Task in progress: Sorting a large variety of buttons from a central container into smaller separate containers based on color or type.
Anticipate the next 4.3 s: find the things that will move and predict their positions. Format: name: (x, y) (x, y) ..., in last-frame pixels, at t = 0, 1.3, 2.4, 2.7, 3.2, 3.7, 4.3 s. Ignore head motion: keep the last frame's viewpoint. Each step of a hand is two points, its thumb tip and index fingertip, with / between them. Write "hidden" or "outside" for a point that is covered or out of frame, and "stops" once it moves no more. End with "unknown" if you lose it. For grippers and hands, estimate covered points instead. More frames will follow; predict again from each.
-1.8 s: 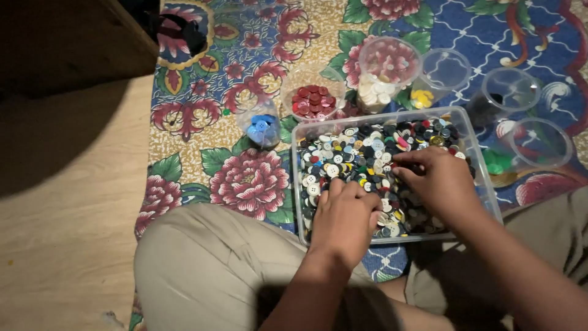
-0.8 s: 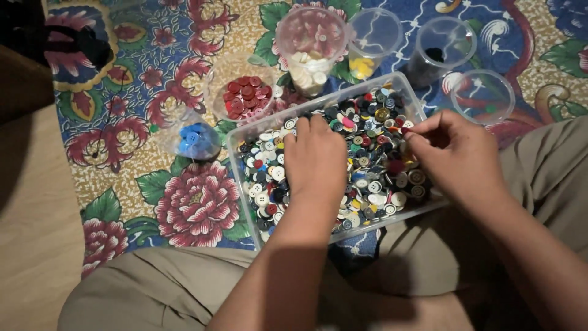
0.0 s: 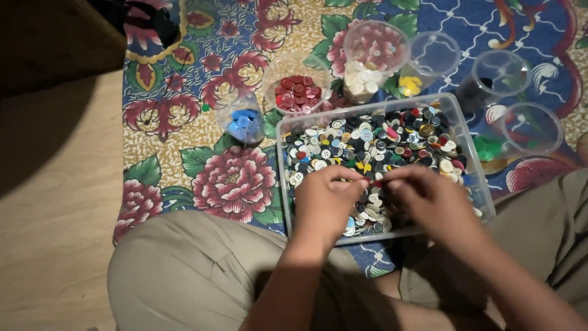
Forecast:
white button: hidden (413, 163) (447, 171) (445, 171) (417, 173) (415, 129) hidden
white button: hidden hidden hidden (374, 196) (403, 159) hidden hidden
left hand: (359, 187)/(360, 180) (367, 157)/(371, 146) (360, 217)/(366, 215) (369, 196)/(372, 198) (405, 169)/(406, 150) (361, 186)/(361, 166) (365, 216)/(363, 183)
right hand: (396, 191)/(390, 182) (419, 168)/(409, 163) (461, 171)/(438, 163) (449, 169)/(431, 163) (436, 171)/(407, 160) (429, 126)/(409, 115) (422, 152)/(418, 127)

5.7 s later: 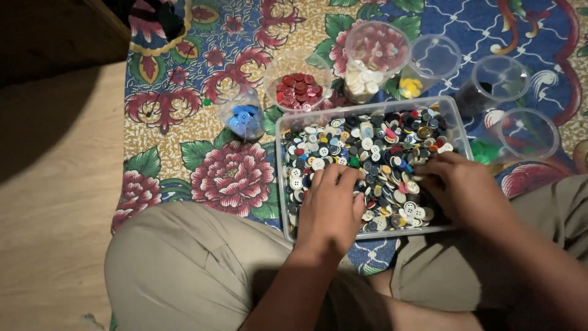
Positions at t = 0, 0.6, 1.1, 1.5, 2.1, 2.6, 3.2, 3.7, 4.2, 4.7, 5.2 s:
cream button: hidden hidden (413, 180) (400, 171) (367, 67) hidden hidden hidden hidden hidden hidden
left hand: (358, 200)/(359, 177) (358, 197)/(359, 176) (360, 200)/(360, 180) (359, 199)/(356, 180) (363, 201)/(359, 186) (371, 212)/(365, 190) (371, 225)/(371, 238) (365, 199)/(378, 160) (360, 220)/(366, 201) (350, 216)/(353, 206) (354, 213)/(356, 207)
right hand: (427, 183)/(420, 174) (425, 163)/(417, 185) (396, 190)/(410, 196) (407, 173)/(400, 169) (400, 60)/(412, 57) (386, 196)/(397, 171) (446, 238)/(423, 232) (439, 183)/(414, 157) (403, 198)/(403, 184) (375, 228)/(370, 212) (415, 199)/(409, 194)

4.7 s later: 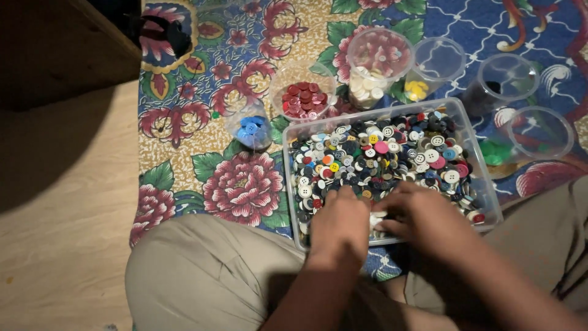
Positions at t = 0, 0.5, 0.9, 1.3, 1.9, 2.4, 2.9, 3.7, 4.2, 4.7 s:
white button: hidden (418, 194) (441, 170) (406, 206) (445, 196) (483, 186) (434, 209) hidden hidden hidden
left hand: (359, 218)/(362, 208) (363, 215)/(366, 209) (373, 220)/(372, 217) (396, 211)/(398, 202) (383, 208)/(385, 182) (412, 176)/(427, 173) (427, 197)/(432, 184) (367, 192)/(367, 169) (356, 223)/(372, 209) (342, 216)/(345, 218)
right hand: (385, 230)/(379, 215) (426, 200)/(420, 196) (447, 180)/(442, 164) (419, 197)/(390, 194) (439, 161)/(454, 162) (488, 189)/(489, 180) (447, 185)/(429, 184) (472, 49)/(425, 52) (435, 207)/(408, 200) (432, 238)/(407, 236)

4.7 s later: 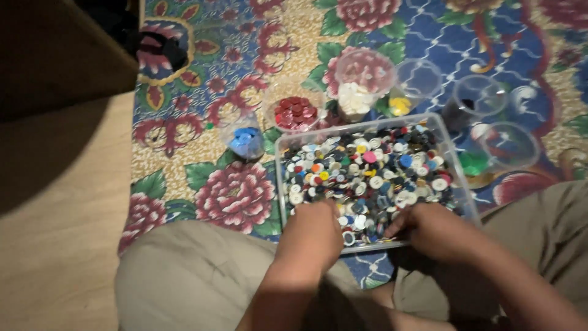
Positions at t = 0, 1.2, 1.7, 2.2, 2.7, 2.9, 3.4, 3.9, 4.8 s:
left hand: (330, 219)/(333, 222) (364, 181)/(366, 158) (350, 208)/(352, 174) (372, 213)/(372, 191) (366, 204)/(373, 188) (378, 219)/(380, 219) (363, 208)/(371, 212) (351, 199)/(350, 193) (347, 211)/(345, 194)
right hand: (413, 241)/(391, 240) (422, 180)/(402, 154) (424, 206)/(404, 183) (449, 207)/(433, 199) (441, 200)/(433, 198) (427, 217)/(416, 201) (394, 206)/(393, 193) (433, 201)/(427, 197) (390, 163)/(371, 153)

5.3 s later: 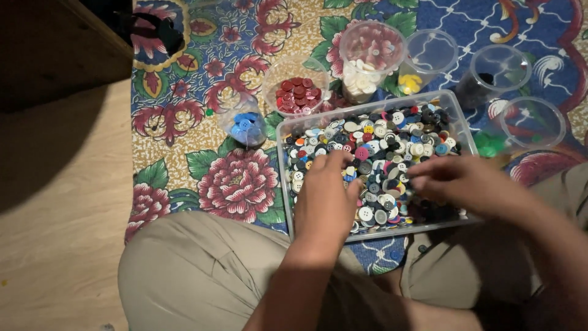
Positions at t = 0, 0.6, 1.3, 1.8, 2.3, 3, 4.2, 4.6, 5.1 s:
left hand: (354, 185)/(349, 162) (358, 189)/(354, 158) (353, 193)/(362, 180) (389, 200)/(397, 185) (387, 216)/(383, 204) (360, 192)/(365, 178) (420, 192)/(408, 161) (311, 223)/(309, 217) (325, 223)/(326, 220)
right hand: (420, 189)/(412, 178) (415, 223)/(415, 207) (431, 176)/(419, 167) (432, 174)/(415, 168) (377, 145)/(369, 144) (425, 222)/(390, 223) (446, 198)/(414, 192) (365, 225)/(349, 217) (381, 188)/(368, 181)

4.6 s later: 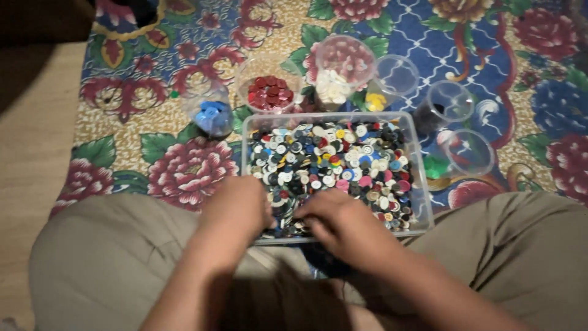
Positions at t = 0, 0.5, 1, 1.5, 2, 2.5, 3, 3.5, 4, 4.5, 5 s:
white button: hidden hidden hidden hidden hidden (348, 198) (368, 98) (363, 99) hidden hidden hidden
left hand: (263, 220)/(261, 214) (277, 221)/(278, 219) (282, 218)/(276, 217) (279, 219)/(284, 216) (259, 169)/(260, 164) (237, 137)/(235, 131) (310, 197)/(310, 185) (311, 198)/(311, 185) (311, 202)/(312, 189) (310, 214)/(312, 210) (316, 198)/(320, 177)
right hand: (316, 226)/(301, 217) (334, 193)/(323, 186) (339, 216)/(331, 191) (348, 221)/(337, 203) (327, 216)/(334, 215) (342, 207)/(354, 211) (377, 109)/(370, 112) (373, 105)/(361, 111) (374, 168)/(372, 159) (359, 207)/(360, 201) (371, 199)/(375, 194)

